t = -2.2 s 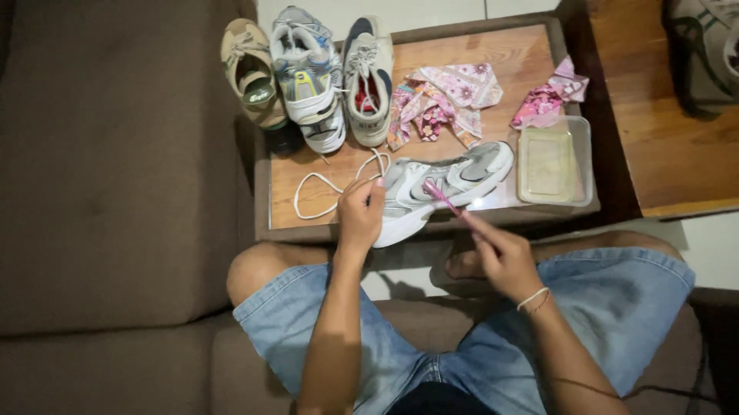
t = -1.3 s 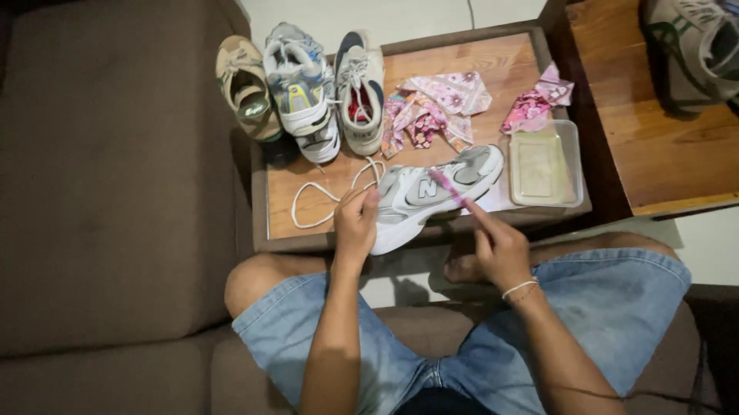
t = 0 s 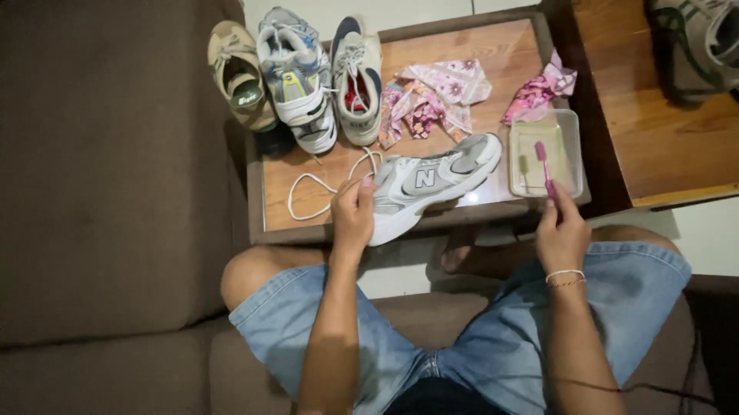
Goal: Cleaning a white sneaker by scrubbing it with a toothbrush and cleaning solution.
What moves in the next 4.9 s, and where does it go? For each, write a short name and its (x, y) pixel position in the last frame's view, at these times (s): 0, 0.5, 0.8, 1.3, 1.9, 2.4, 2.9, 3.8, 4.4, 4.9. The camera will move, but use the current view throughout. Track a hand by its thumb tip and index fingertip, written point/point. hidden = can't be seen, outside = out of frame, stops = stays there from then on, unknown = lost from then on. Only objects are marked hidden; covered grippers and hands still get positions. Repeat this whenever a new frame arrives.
pink toothbrush: (546, 173) (431, 200) (434, 207) (441, 204) (562, 167) (484, 187) (446, 199) (418, 222) (537, 169) (439, 204)
right hand: (549, 205)/(552, 182) (457, 236)/(443, 212) (461, 237)/(447, 217) (465, 236)/(450, 214) (562, 201)/(566, 177) (491, 221)/(484, 199) (471, 227)/(460, 207) (454, 241)/(432, 228) (540, 204)/(540, 177) (473, 233)/(463, 212)

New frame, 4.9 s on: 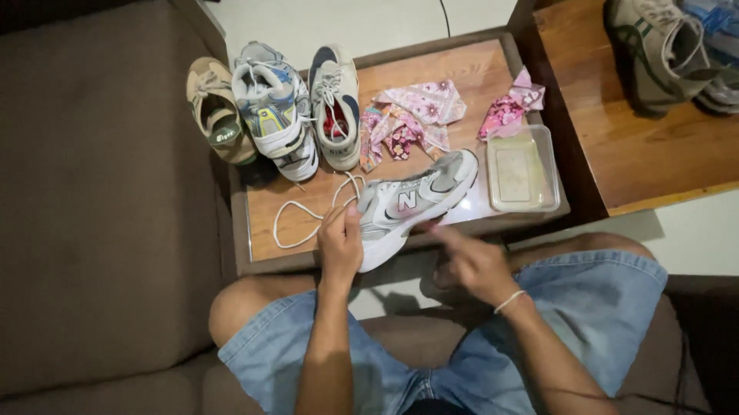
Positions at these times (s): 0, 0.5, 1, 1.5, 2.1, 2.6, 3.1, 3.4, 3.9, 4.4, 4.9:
pink toothbrush: (423, 224) (447, 210) (477, 200) (468, 212) (517, 181) (432, 219) (471, 196) (495, 187) (441, 218) (418, 228) (417, 228)
right hand: (459, 250)/(447, 230) (474, 236)/(463, 218) (501, 233)/(488, 210) (494, 236)/(483, 217) (527, 213)/(527, 192) (465, 237)/(459, 222) (488, 232)/(478, 213) (507, 226)/(498, 208) (468, 243)/(458, 227) (446, 254)/(434, 238) (444, 253)/(432, 237)

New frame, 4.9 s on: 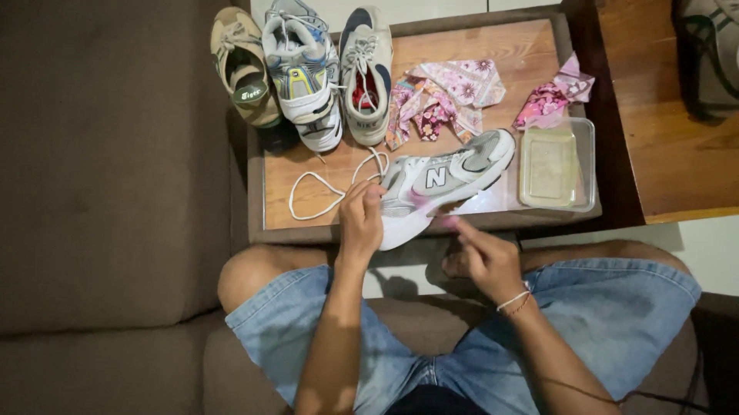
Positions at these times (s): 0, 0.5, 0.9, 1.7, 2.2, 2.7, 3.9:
pink toothbrush: (439, 214) (428, 240) (454, 214) (558, 189) (456, 203) (416, 230) (419, 245)
right hand: (463, 243)/(453, 226) (461, 255)/(450, 246) (475, 248)/(464, 231) (560, 218)/(562, 200) (479, 233)/(470, 212) (455, 250)/(440, 231) (456, 260)/(439, 243)

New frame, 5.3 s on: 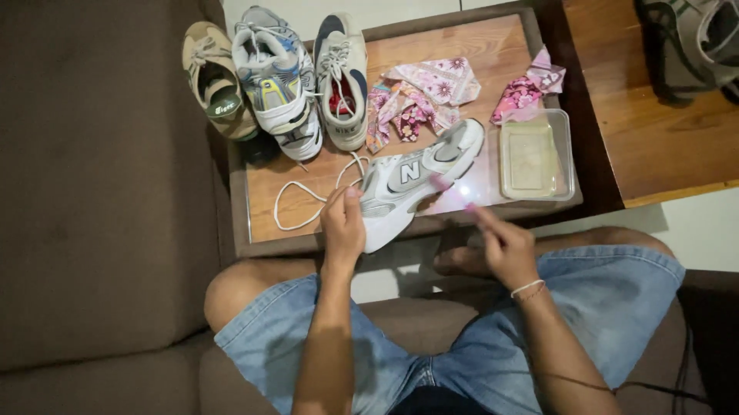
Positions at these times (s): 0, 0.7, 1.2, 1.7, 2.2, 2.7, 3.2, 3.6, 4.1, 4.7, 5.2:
pink toothbrush: (460, 199) (548, 168) (465, 193) (459, 196) (457, 193) (440, 200) (460, 193) (539, 165) (443, 187) (416, 209) (416, 215)
left hand: (348, 189)/(361, 198) (348, 189)/(361, 199) (351, 188)/(363, 199) (350, 186)/(361, 201) (353, 188)/(360, 206) (358, 194)/(365, 201) (366, 207)/(370, 210) (374, 210)/(376, 209) (376, 212)/(377, 220) (367, 210)/(370, 220) (348, 201)/(363, 212)
right hand: (483, 226)/(473, 209) (550, 201)/(554, 182) (485, 220)/(480, 203) (478, 226)/(470, 209) (476, 220)/(467, 202) (464, 228)/(457, 210) (486, 216)/(477, 197) (536, 203)/(540, 178) (463, 222)/(450, 200) (446, 237)/(430, 216) (445, 243)/(425, 228)

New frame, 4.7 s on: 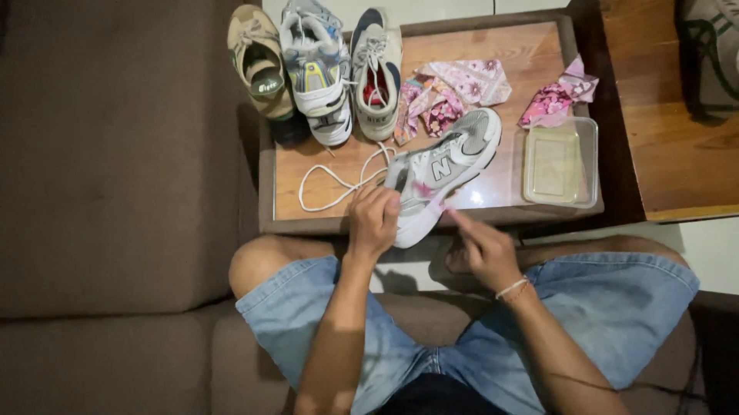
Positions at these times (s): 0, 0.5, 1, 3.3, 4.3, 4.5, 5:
white and grey New Balance sneaker: (442, 173) (437, 170) (441, 175) (426, 179) (453, 182) (454, 183) (449, 179)
pink toothbrush: (440, 204) (440, 210) (445, 209) (491, 179) (458, 193) (456, 190) (423, 226)
left hand: (397, 199)/(396, 209) (378, 188)/(390, 201) (383, 194)/(392, 205) (492, 381)/(484, 389) (409, 190)/(397, 206) (405, 189)/(396, 208) (376, 181)/(395, 191)
right hand: (466, 233)/(454, 212) (465, 240)/(447, 222) (470, 234)/(457, 216) (496, 208)/(494, 184) (473, 227)/(466, 204) (475, 222)/(466, 201) (455, 250)/(437, 230)

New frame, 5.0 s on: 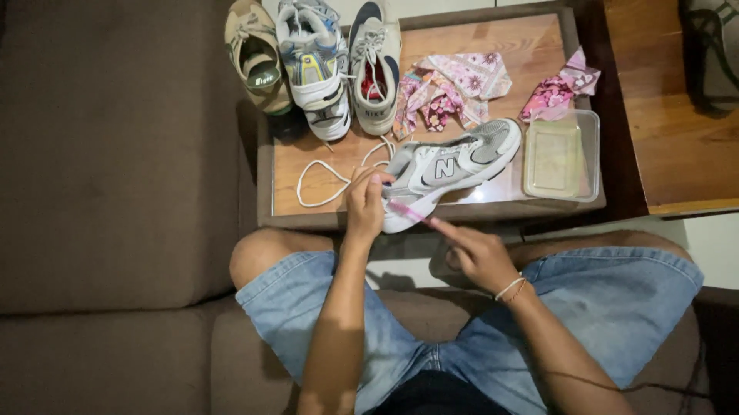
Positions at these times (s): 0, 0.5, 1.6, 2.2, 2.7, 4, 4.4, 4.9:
white and grey New Balance sneaker: (448, 172) (448, 171) (447, 175) (448, 169) (445, 167) (435, 157) stops
pink toothbrush: (421, 219) (458, 194) (471, 173) (442, 196) (423, 218) (455, 197) (464, 180) (444, 195)
left hand: (374, 172)/(393, 183) (372, 175)/(392, 183) (373, 177)/(389, 189) (370, 175)/(392, 176) (368, 174)/(383, 171) (383, 175)/(380, 166) (383, 176)/(380, 167) (389, 178)/(383, 166)
right hand: (453, 243)/(435, 223) (478, 223)/(464, 202) (486, 213)/(481, 186) (463, 223)/(448, 202) (451, 241)/(433, 223) (470, 223)/(459, 204) (481, 216)/(472, 191) (463, 224)/(450, 204)

